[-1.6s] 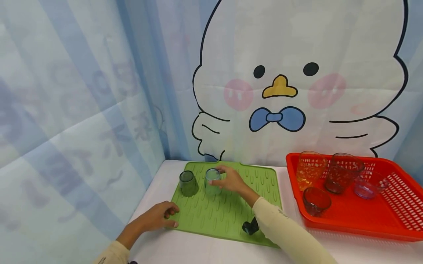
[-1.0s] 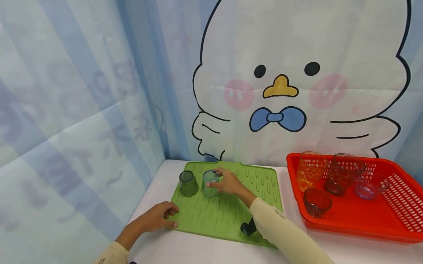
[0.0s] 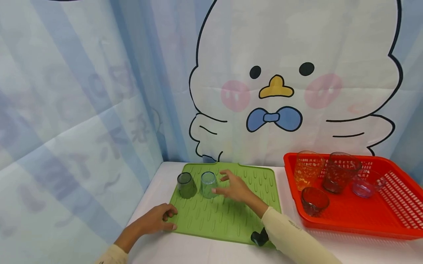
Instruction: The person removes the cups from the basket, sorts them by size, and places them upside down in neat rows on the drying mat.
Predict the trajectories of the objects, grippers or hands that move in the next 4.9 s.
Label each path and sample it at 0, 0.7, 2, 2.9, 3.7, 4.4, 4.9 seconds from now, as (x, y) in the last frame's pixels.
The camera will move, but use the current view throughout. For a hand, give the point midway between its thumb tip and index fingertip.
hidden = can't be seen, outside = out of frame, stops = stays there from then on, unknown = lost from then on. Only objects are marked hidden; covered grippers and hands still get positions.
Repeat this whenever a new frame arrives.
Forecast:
smoky gray glass cup: (315, 202) (315, 202) (315, 202) (314, 201) (322, 187) (299, 200) (275, 215)
left hand: (180, 219) (179, 220) (180, 220) (180, 220) (181, 220) (204, 220) (222, 218)
right hand: (217, 180) (239, 204) (313, 192) (314, 200) (321, 186) (298, 199) (274, 214)

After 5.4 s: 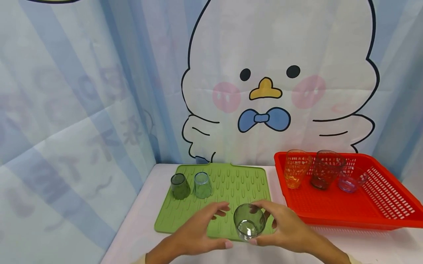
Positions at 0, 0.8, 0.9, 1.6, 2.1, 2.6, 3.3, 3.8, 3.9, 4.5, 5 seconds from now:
smoky gray glass cup: (249, 221) (240, 230) (241, 231) (242, 228) (242, 229) (239, 229) (239, 230) (239, 229) (239, 229) (238, 231) (235, 230)
left hand: (232, 220) (240, 228) (241, 229) (242, 227) (242, 226) (239, 224) (237, 225) (234, 224) (233, 224) (233, 229) (226, 225)
right hand: (249, 221) (241, 230) (242, 231) (237, 239) (237, 237) (239, 236) (245, 233) (247, 228) (248, 227) (248, 224) (244, 221)

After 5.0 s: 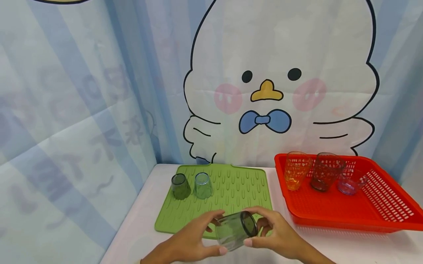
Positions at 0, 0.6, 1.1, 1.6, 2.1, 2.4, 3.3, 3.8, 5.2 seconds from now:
smoky gray glass cup: (236, 230) (238, 220) (236, 213) (230, 204) (224, 196) (225, 192) (224, 187) stops
left hand: (226, 225) (197, 211) (180, 212) (179, 215) stops
right hand: (245, 222) (245, 214) (243, 207) (234, 198) (225, 189) (224, 185) (224, 179) (226, 179) (319, 167)

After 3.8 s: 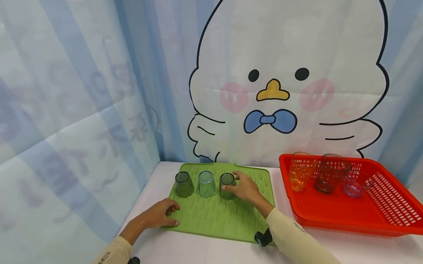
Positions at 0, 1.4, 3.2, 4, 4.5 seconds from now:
right hand: (229, 178) (325, 168) (358, 168) unknown

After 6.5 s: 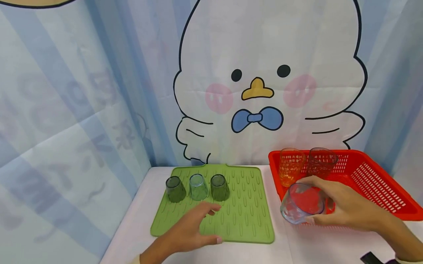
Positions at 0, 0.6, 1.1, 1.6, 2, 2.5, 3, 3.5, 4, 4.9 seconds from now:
clear pale blue glass cup: (302, 203) (258, 229) (249, 235) (250, 236) (247, 235) (248, 222) (245, 221) (241, 223) (241, 222) (234, 204)
left hand: (223, 221) (249, 228) (249, 232) (248, 234) (248, 232) (246, 222) (244, 221) (241, 217) (239, 219) (202, 217)
right hand: (300, 202) (257, 225) (249, 231) (248, 233) (249, 232) (243, 233) (241, 230) (247, 224) (251, 217) (239, 199)

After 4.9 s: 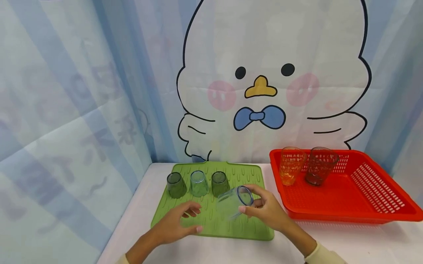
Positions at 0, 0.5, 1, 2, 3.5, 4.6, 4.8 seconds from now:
clear pale blue glass cup: (236, 202) (239, 189) (240, 186) (243, 184) stops
left hand: (204, 214) (176, 214) (172, 216) stops
right hand: (241, 197) (240, 184) (241, 178) (244, 177) (310, 161) (324, 158) (324, 158)

